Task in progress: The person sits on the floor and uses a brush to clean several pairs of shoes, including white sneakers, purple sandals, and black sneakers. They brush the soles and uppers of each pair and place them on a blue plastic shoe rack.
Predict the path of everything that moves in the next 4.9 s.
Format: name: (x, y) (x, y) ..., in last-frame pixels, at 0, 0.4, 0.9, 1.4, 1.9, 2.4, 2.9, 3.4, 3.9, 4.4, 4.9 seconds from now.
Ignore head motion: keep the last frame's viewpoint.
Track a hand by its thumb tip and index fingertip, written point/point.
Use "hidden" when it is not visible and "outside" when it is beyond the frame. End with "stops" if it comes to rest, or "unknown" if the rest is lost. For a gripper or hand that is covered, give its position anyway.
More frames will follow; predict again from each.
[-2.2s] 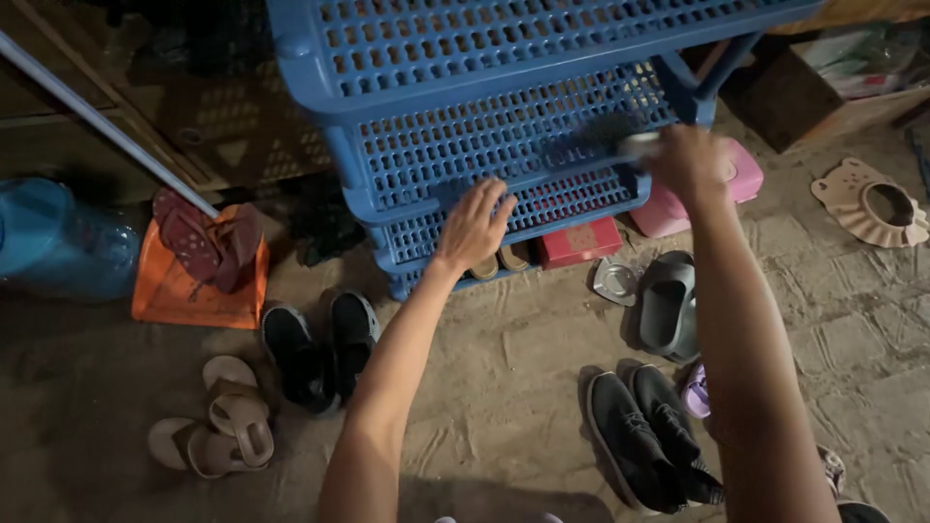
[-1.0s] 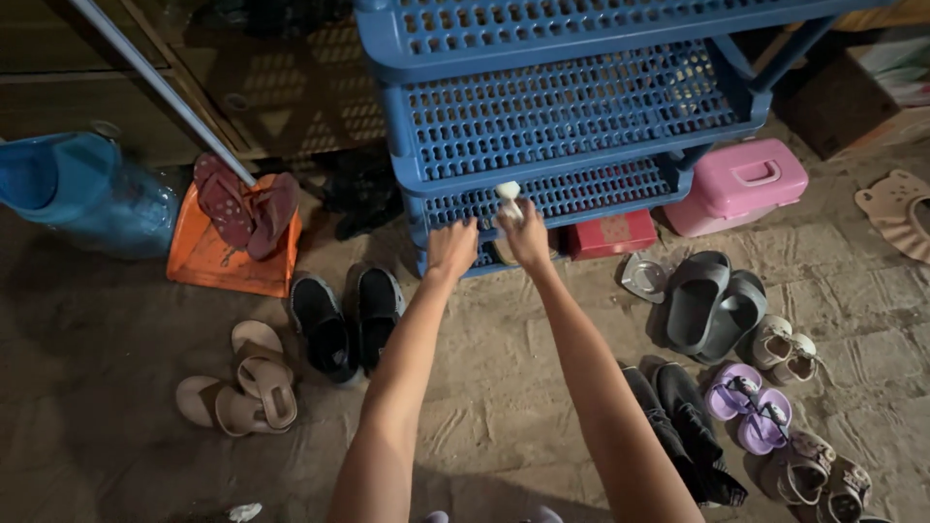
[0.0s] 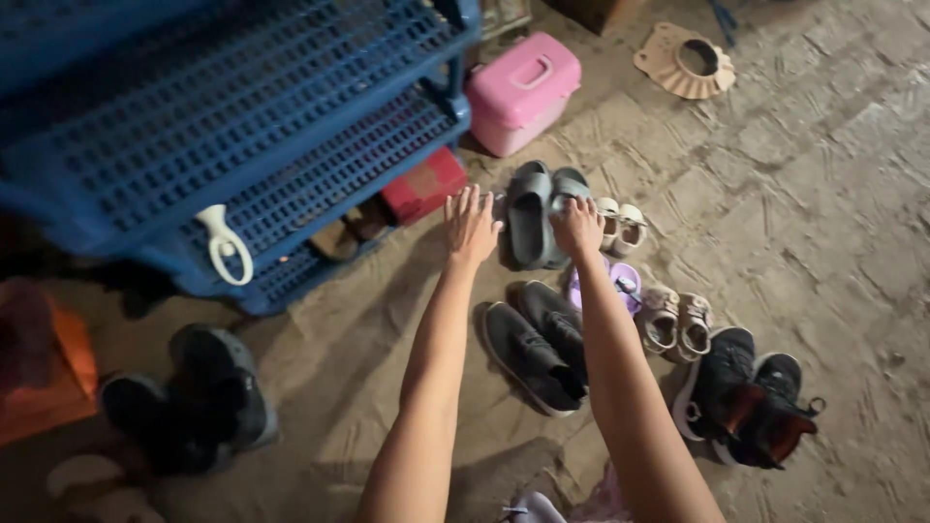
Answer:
hand brush with white handle: (215, 225) (215, 225) (215, 225) (215, 225) (215, 225) (215, 225) (215, 225) (215, 225) (225, 239) (398, 226) (411, 235)
white baby shoe with bow: (606, 222) (606, 222) (598, 221) (607, 183) (426, 236) (382, 278) (399, 273) (391, 278) (364, 286) (363, 274) (365, 269)
white baby shoe with bow: (629, 230) (629, 230) (624, 224) (642, 191) (456, 230) (429, 261) (417, 256) (431, 273) (414, 285) stops
left hand: (501, 223)/(488, 190) (568, 238)/(562, 208) (549, 250)/(545, 225) (567, 225)/(550, 206) (439, 251)/(427, 241) (416, 284)/(365, 268) (417, 299)/(411, 282) (395, 298)/(365, 261) (355, 289)/(316, 262) (371, 296)/(329, 259) (372, 289)/(326, 254)
right hand: (548, 216)/(564, 200) (602, 239)/(622, 219) (592, 252)/(598, 229) (597, 223)/(612, 207) (460, 264)/(461, 251) (424, 274)/(446, 238) (443, 261)/(454, 235) (434, 278)/(443, 243) (224, 283)/(227, 242) (432, 244)/(420, 234) (430, 261)/(431, 236)

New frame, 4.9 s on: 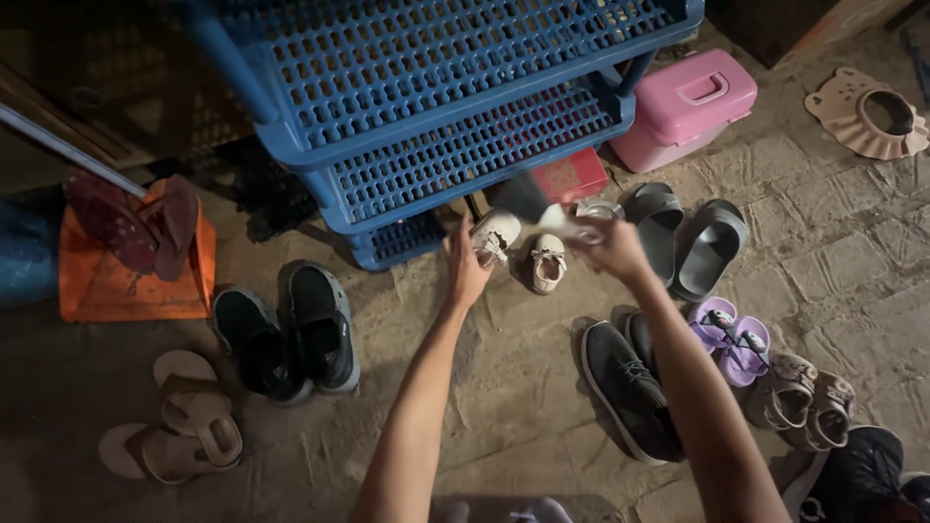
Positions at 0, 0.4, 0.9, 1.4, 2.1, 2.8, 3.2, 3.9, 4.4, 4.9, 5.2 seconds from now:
hand brush with white handle: (549, 215) (561, 207) (546, 211) (590, 207) (587, 193) (566, 188) (530, 263) (577, 191) (592, 217) (595, 246) (599, 260)
white baby shoe with bow: (494, 237) (505, 231) (505, 240) (499, 224) (502, 228) (506, 219) (504, 197) (504, 235) (504, 236) (497, 262) (491, 273)
left hand: (493, 259)/(466, 211) (508, 254)/(470, 209) (515, 241)/(514, 235) (469, 222)/(486, 213) (485, 224)/(484, 214) (496, 219)/(492, 205) (487, 205)/(483, 192) (474, 227)/(491, 222) (472, 228)/(495, 228) (497, 265)/(470, 231) (502, 275)/(504, 272)
right hand: (567, 244)/(571, 220) (574, 232)/(573, 211) (567, 236)/(574, 207) (602, 242)/(612, 216) (601, 230)/(610, 207) (578, 219)/(593, 200) (555, 285)/(554, 259) (585, 233)/(599, 209) (588, 245)/(603, 234) (546, 270)/(587, 264) (554, 275)/(581, 278)

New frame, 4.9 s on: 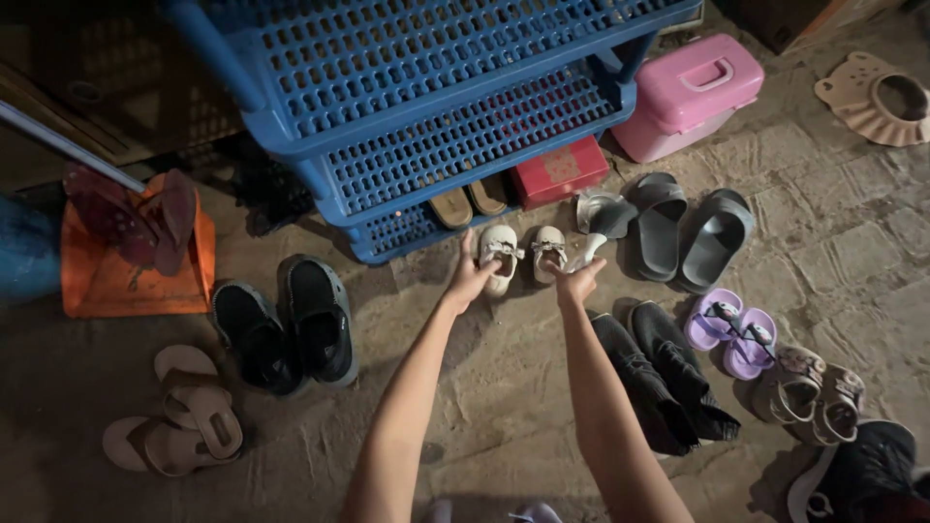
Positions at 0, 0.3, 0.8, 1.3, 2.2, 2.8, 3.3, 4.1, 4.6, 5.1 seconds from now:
hand brush with white handle: (597, 240) (601, 253) (580, 219) (567, 196) (594, 198) (564, 223) (551, 208) (576, 192) (560, 187) (550, 252)
white baby shoe with bow: (497, 257) (492, 268) (489, 231) (476, 214) (461, 204) (461, 207) (463, 199) (482, 217) (480, 203) (477, 210)
white baby shoe with bow: (548, 254) (550, 251) (523, 231) (510, 220) (500, 204) (495, 198) (494, 187) (537, 215) (505, 226) (483, 210)
left hand: (497, 260)/(470, 226) (502, 270)/(505, 267) (511, 261)/(497, 247) (500, 248)/(484, 238) (482, 228)/(466, 224) (481, 224)/(467, 221) (486, 210)/(473, 212) (489, 211)/(459, 213) (490, 204)/(483, 211) (463, 194)/(452, 205)
right hand: (547, 264)/(589, 258) (556, 269)/(583, 272) (551, 259)/(559, 247) (574, 228)/(572, 239) (602, 224)/(601, 243) (578, 244)/(592, 248) (570, 235)/(584, 249) (560, 238)/(555, 227) (574, 225)/(572, 218) (576, 278)/(587, 269)

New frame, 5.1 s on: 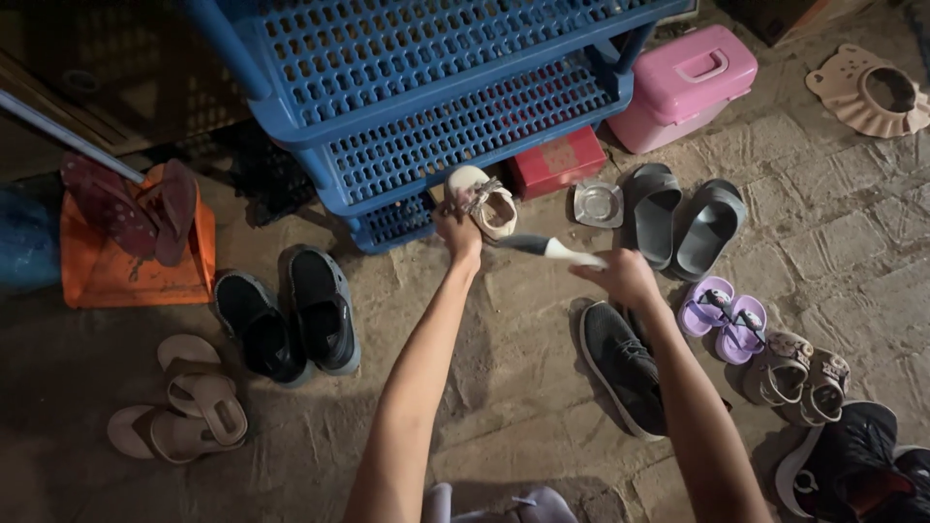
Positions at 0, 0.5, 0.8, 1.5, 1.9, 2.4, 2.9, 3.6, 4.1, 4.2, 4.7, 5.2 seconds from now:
hand brush with white handle: (549, 247) (550, 276) (550, 292) stops
white baby shoe with bow: (476, 203) (473, 210) (471, 214) (502, 209) (498, 215) (499, 226) (510, 214) (542, 172) (649, 72) (696, 30) outside outside
white baby shoe with bow: (482, 203) (503, 221) (564, 210) (561, 203) (540, 200) (537, 215) (548, 210) (583, 188) (703, 91) (761, 49) outside outside
left hand: (462, 187)/(450, 198) (486, 208)/(466, 203) (462, 204)/(469, 200) (472, 206)/(501, 200) (500, 201)/(496, 190) (504, 206)/(503, 204) (515, 221)/(502, 200) (560, 210)/(555, 198) (681, 98)/(671, 97) (733, 62)/(721, 58) outside outside
right hand: (574, 273)/(585, 264) (498, 261)/(532, 203) (559, 226)/(568, 205) (560, 221)/(569, 203) (532, 221)/(552, 199) (533, 230)/(543, 219) (538, 231)/(573, 218) (569, 207)/(586, 201) (689, 109)/(692, 104) (747, 66)/(756, 54) outside outside

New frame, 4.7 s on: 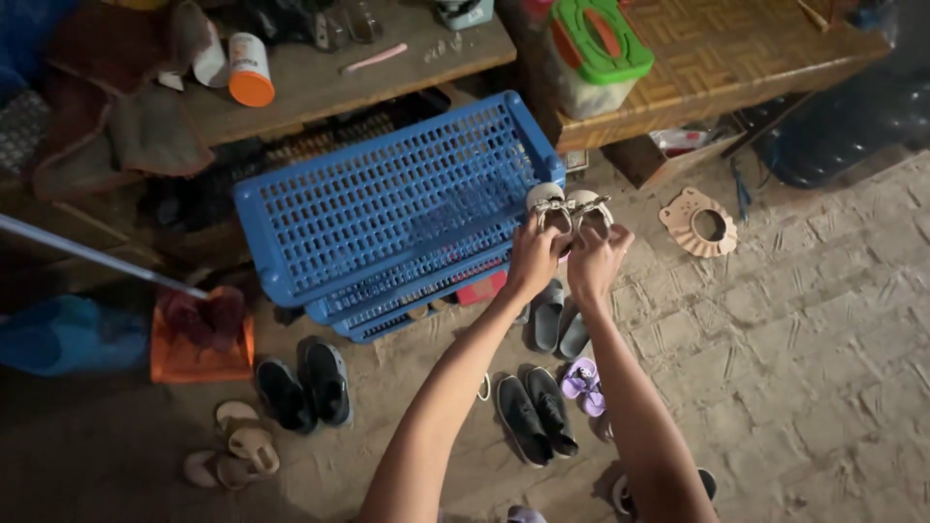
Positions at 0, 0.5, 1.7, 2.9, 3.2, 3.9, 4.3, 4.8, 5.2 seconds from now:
white baby shoe with bow: (548, 211) (497, 165) (489, 161) (507, 151) hidden hidden hidden hidden hidden
white baby shoe with bow: (587, 215) (535, 159) (522, 151) (545, 150) hidden hidden hidden hidden hidden
small purple sandal: (578, 378) (578, 378) (578, 378) (578, 378) (578, 378) (593, 379) (599, 389) (533, 346) (469, 360)
small purple sandal: (594, 395) (594, 395) (594, 395) (594, 395) (594, 395) (617, 395) (623, 393) (566, 351) (485, 355)
left hand: (566, 235)/(566, 232) (517, 199)/(519, 185) (518, 199)/(510, 177) (627, 360)/(629, 331) (608, 369)/(607, 371) (590, 400)/(590, 391) (598, 398)/(590, 393) (524, 350)/(528, 345) (460, 352)/(474, 342)
right hand: (580, 238)/(580, 227) (541, 188)/(538, 173) (528, 179)/(532, 157) (671, 366)/(685, 362) (652, 394)/(653, 400) (599, 409)/(614, 406) (629, 405)/(625, 406) (569, 363)/(571, 361) (482, 372)/(495, 361)

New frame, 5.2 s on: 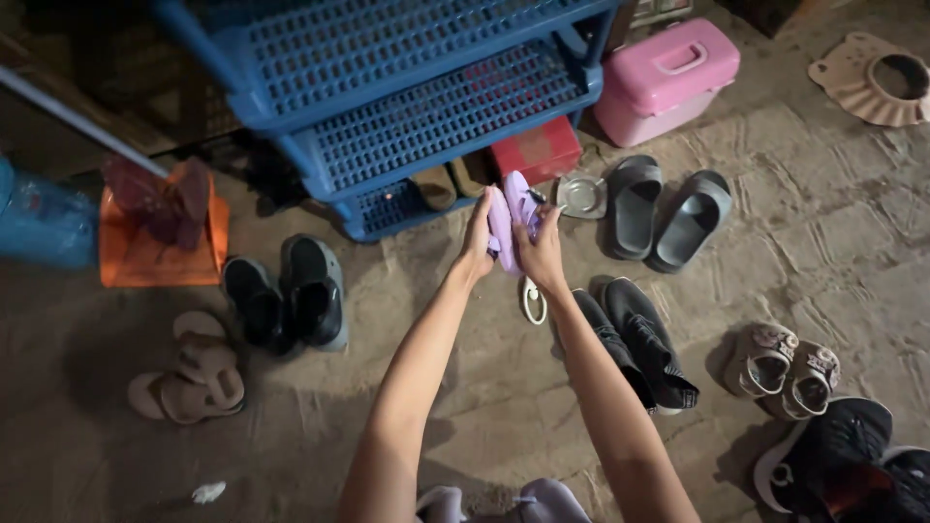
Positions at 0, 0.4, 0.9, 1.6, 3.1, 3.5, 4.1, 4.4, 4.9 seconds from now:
small purple sandal: (498, 228) (483, 206) (475, 222) (453, 199) (475, 213) (460, 196) (478, 206) (484, 201) (471, 202)
small purple sandal: (523, 212) (523, 187) (490, 214) (569, 188) (490, 203) (572, 183) (503, 180) (506, 185) (525, 192)
left hand: (484, 188)/(506, 185) (461, 188)/(470, 190) (475, 202)/(491, 199) (445, 183)/(455, 187) (478, 194)/(482, 188) (451, 182)/(464, 182) (463, 189)/(485, 188) (461, 185)/(478, 184) (454, 181)/(467, 174)
right hand: (517, 219)/(539, 205) (528, 220)/(521, 224) (491, 221)/(497, 209) (557, 205)/(567, 195) (485, 210)/(506, 188) (563, 187)/(591, 180) (499, 193)/(524, 163) (501, 199)/(532, 169) (524, 190)/(545, 179)

